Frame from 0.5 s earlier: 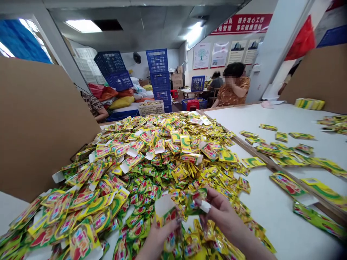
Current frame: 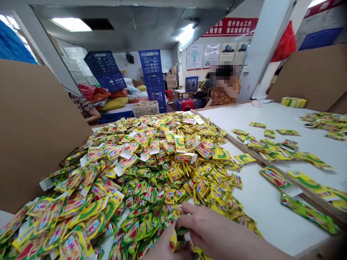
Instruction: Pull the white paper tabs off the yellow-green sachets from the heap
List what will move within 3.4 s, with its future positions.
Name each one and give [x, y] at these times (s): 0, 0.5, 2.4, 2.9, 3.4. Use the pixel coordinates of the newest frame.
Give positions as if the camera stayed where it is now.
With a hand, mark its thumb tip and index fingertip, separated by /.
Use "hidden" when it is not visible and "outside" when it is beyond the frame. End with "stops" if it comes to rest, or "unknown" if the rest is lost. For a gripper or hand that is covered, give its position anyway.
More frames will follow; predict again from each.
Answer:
yellow-green carton with white flap: [179, 239] [191, 241] hidden hidden hidden
bunch of yellow and green sachets: hidden hidden [177, 217] [176, 217] [189, 215]
left hand: [196, 254]/[196, 228] [202, 259]/[199, 219] [164, 208]/[172, 202] [165, 212]/[171, 200] [97, 206]/[103, 195]
right hand: [198, 231]/[182, 234] [206, 247]/[199, 254] [181, 213]/[186, 214] [178, 225]/[180, 227] [190, 217]/[188, 218]

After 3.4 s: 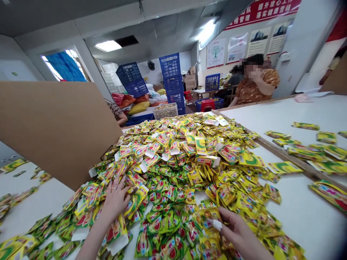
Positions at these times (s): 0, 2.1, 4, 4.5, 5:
left hand: [127, 196]/[131, 187] [177, 208]/[179, 206] unknown
right hand: [213, 222]/[210, 223] [246, 206]/[235, 195] unknown

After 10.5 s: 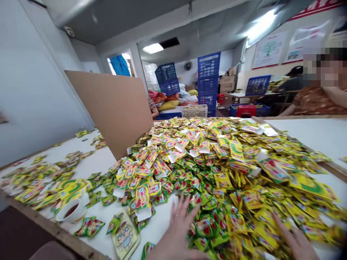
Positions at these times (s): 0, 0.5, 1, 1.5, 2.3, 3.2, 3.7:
pile of yellow-green cartons: [140, 188] [162, 185] [181, 182] [178, 191] stops

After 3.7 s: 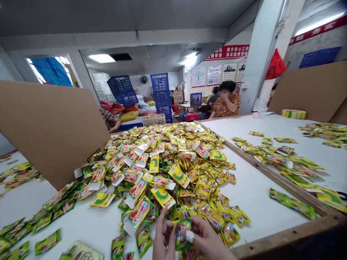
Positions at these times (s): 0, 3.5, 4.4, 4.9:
yellow-green carton with white flap: [163, 198] [163, 198] [176, 223] [187, 244]
bunch of yellow and green sachets: hidden [186, 223] [180, 211] hidden
left hand: [175, 226]/[166, 209] [169, 217]/[172, 203] unknown
right hand: [181, 234]/[180, 229] [185, 228]/[183, 220] [191, 212]/[180, 208] [200, 234]/[194, 245]

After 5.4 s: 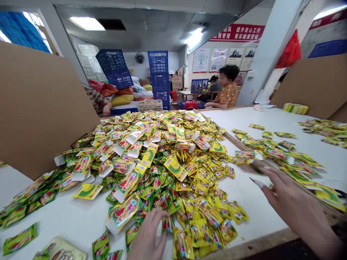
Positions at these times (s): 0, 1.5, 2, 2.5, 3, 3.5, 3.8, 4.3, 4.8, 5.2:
yellow-green carton with white flap: [124, 213] [124, 213] [124, 213] [124, 213] [140, 210] [157, 208] [163, 217] [173, 234] [179, 244] [182, 246]
bunch of yellow and green sachets: hidden [171, 223] [171, 223] [174, 232] [182, 222] [179, 227] [179, 227] [183, 220] [182, 232] hidden
right hand: [253, 189]/[247, 178] [182, 216]/[175, 206] [178, 216]/[174, 206] [173, 235]/[171, 234] [181, 219]/[176, 211] [185, 223]/[178, 215] [186, 223]/[179, 214] [189, 223]/[175, 220] [196, 235]/[176, 235] [199, 256]/outside

